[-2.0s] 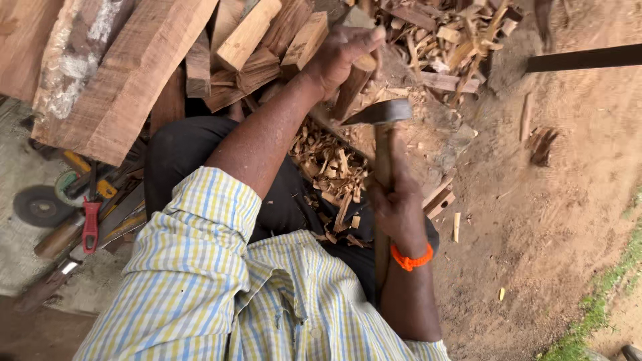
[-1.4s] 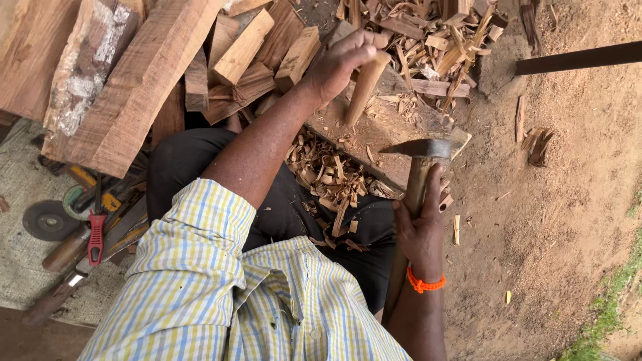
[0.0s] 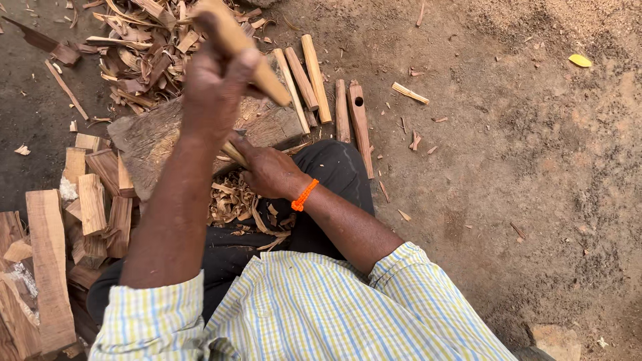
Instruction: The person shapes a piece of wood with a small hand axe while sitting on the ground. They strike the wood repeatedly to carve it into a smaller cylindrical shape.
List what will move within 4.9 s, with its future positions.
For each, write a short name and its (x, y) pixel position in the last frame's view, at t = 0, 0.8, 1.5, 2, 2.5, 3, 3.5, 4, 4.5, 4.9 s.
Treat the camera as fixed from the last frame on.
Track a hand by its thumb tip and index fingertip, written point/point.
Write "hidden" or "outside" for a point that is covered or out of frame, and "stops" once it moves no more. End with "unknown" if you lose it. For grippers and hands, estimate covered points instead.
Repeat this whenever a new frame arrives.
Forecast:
hand axe with wooden handle: (237, 154) (238, 154) (277, 179) stops
pale rounded wooden peg: (244, 53) (417, 148) (417, 148) (403, 134) (340, 94) stops
left hand: (249, 56)/(246, 44) (112, 285)/(76, 293) (107, 282)/(73, 278) (107, 275)/(69, 278) (109, 277)/(70, 277) (112, 277)/(77, 279) (114, 267)/(71, 265) (185, 257)/(149, 250) (243, 253)/(228, 229) (189, 269)/(157, 254)
right hand: (250, 175)/(233, 130) (243, 182)/(231, 124) (340, 125)/(353, 88) (395, 147)/(420, 120) (342, 139)/(356, 103) (329, 114)/(323, 103) (326, 128)/(329, 112) (291, 167)/(291, 131) (303, 163)/(296, 148) (313, 155)/(303, 140)

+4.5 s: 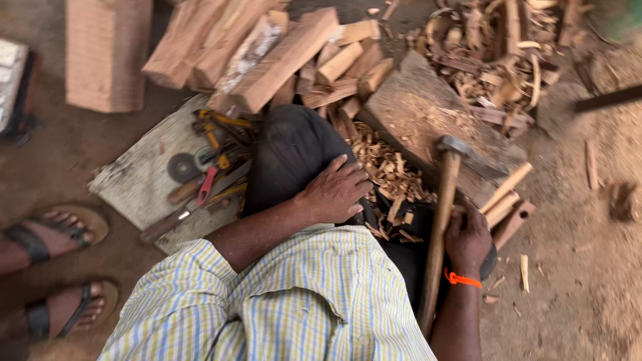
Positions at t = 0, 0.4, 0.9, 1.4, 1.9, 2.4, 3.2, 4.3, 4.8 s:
hand axe with wooden handle: (443, 209) (443, 209) (443, 209) (443, 209) (443, 209) (443, 209) (443, 209) (444, 186) (444, 192)
short brown wood block: (375, 76) (375, 76) (375, 76) (375, 76) (375, 76) (375, 76) (371, 84) (404, 84) (424, 87)
left hand: (356, 212)/(366, 188) (332, 181)/(332, 150) (329, 171)/(325, 144) (365, 96)/(373, 83) (362, 99)/(370, 85) (356, 101)/(366, 89) (356, 101)/(347, 91) (414, 70)/(408, 70) (439, 88)/(434, 83)
right hand: (456, 212)/(464, 199) (462, 215)/(467, 199) (454, 205)/(457, 191) (457, 206)/(463, 191) (454, 205)/(461, 193) (454, 205)/(459, 194) (445, 206)/(449, 196) (428, 208)/(455, 187) (430, 213)/(458, 177)

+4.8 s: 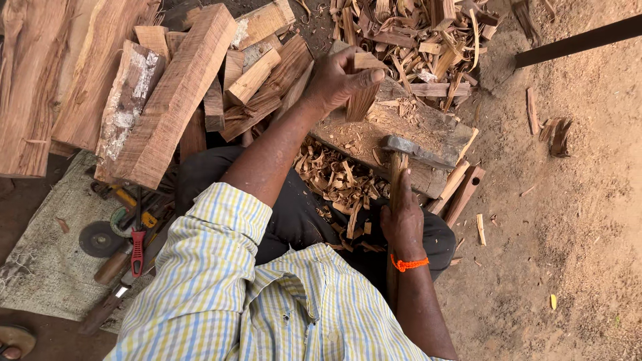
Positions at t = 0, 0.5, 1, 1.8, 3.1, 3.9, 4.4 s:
hand axe with wooden handle: (398, 193) (397, 190) (406, 185) (556, 248) (390, 142) (581, 199) (404, 140)
short brown wood block: (362, 90) (367, 70) (355, 100) (342, 100) (345, 97) stops
left hand: (378, 79)/(372, 66) (354, 100)/(352, 41) (371, 81)/(358, 86) (336, 61)/(350, 68) (342, 58)/(358, 63) (342, 59)/(357, 71) (345, 58)/(357, 60)
right hand: (386, 210)/(411, 171) (390, 211)/(410, 169) (396, 206)/(421, 158) (475, 195)/(548, 136) (383, 164)/(407, 107) (417, 181)/(461, 129) (394, 170)/(427, 108)

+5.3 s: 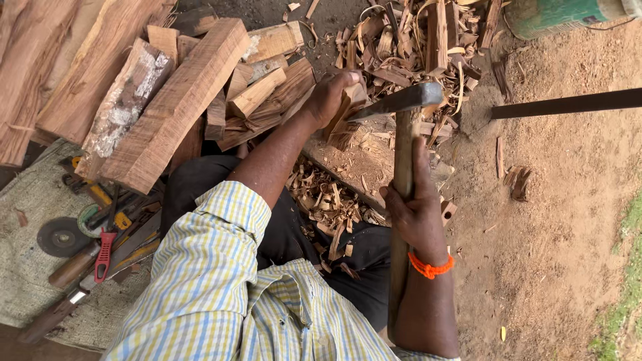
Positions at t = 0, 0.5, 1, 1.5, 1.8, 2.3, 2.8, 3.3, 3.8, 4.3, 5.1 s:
hand axe with wooden handle: (404, 170) (486, 185) (429, 174) (404, 161) (549, 188) (401, 173) (574, 294) (386, 174) (558, 282) (384, 179) (492, 189)
left hand: (350, 74)/(359, 87) (350, 84)/(358, 96) (350, 84)/(361, 93) (342, 76)/(352, 90) (357, 93)/(351, 92) (349, 78)/(357, 93) (352, 89)/(355, 94) (334, 68)/(349, 85) (346, 76)/(356, 84) (353, 77)/(366, 95) (354, 84)/(359, 75)
right hand: (388, 189)/(422, 138) (405, 196)/(445, 147) (410, 197)/(448, 144) (385, 177)/(421, 128) (482, 215)/(555, 177) (382, 190)/(413, 142) (505, 226)/(579, 186) (376, 190)/(401, 144) (445, 210)/(496, 164) (369, 198)/(393, 149) (448, 213)/(526, 176)

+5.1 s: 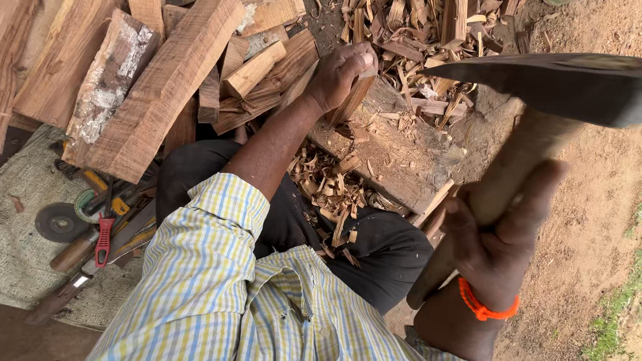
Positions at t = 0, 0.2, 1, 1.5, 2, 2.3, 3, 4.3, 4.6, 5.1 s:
hand axe with wooden handle: (507, 180) (389, 165) (380, 169) (558, 250) (373, 168) (461, 184) (422, 190) (422, 201) stops
short brown wood block: (354, 92) (350, 93) (356, 85) (350, 95) (352, 86) (355, 89) (355, 95) (363, 84) (347, 73) (355, 80)
left hand: (361, 58)/(367, 46) (358, 56)/(364, 62) (354, 50)/(363, 67) (355, 62)/(364, 60) (350, 47)/(356, 62) (361, 59)/(367, 51) (358, 62)/(366, 57) (383, 58)/(381, 40) (347, 14)/(380, 31) (357, 22)/(381, 28)
right hand: (455, 204)/(548, 169) (382, 186)/(412, 135) (368, 184)/(394, 140) (501, 235)/(558, 194) (361, 184)/(381, 138) (428, 209)/(494, 169) (403, 203)/(441, 159) (461, 132)/(513, 106) (375, 135)/(391, 104) (369, 197)/(371, 169)

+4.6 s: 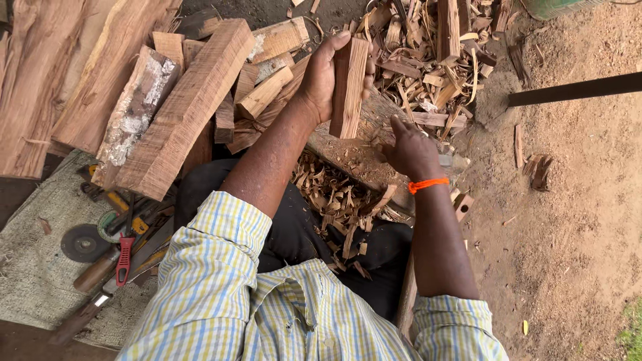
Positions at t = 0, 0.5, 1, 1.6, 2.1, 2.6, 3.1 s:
hand axe with wooden handle: (411, 266) (411, 266) (411, 266) (406, 205) (491, 204) (403, 173) (410, 168)
short brown wood block: (348, 88) (356, 95) (357, 105) (356, 102) (357, 111) (351, 117) (354, 117)
left hand: (345, 34)/(377, 47) (354, 42)/(378, 45) (381, 84)/(371, 72) (357, 60)/(371, 74) (364, 80)/(369, 69) (361, 76)/(370, 88) (359, 80)/(370, 94)
right hand: (379, 145)/(394, 115) (376, 207)/(377, 179) (437, 182)/(477, 156) (392, 218)/(423, 173) (447, 225)/(516, 188) (391, 192)/(414, 142) (392, 178)/(434, 125)

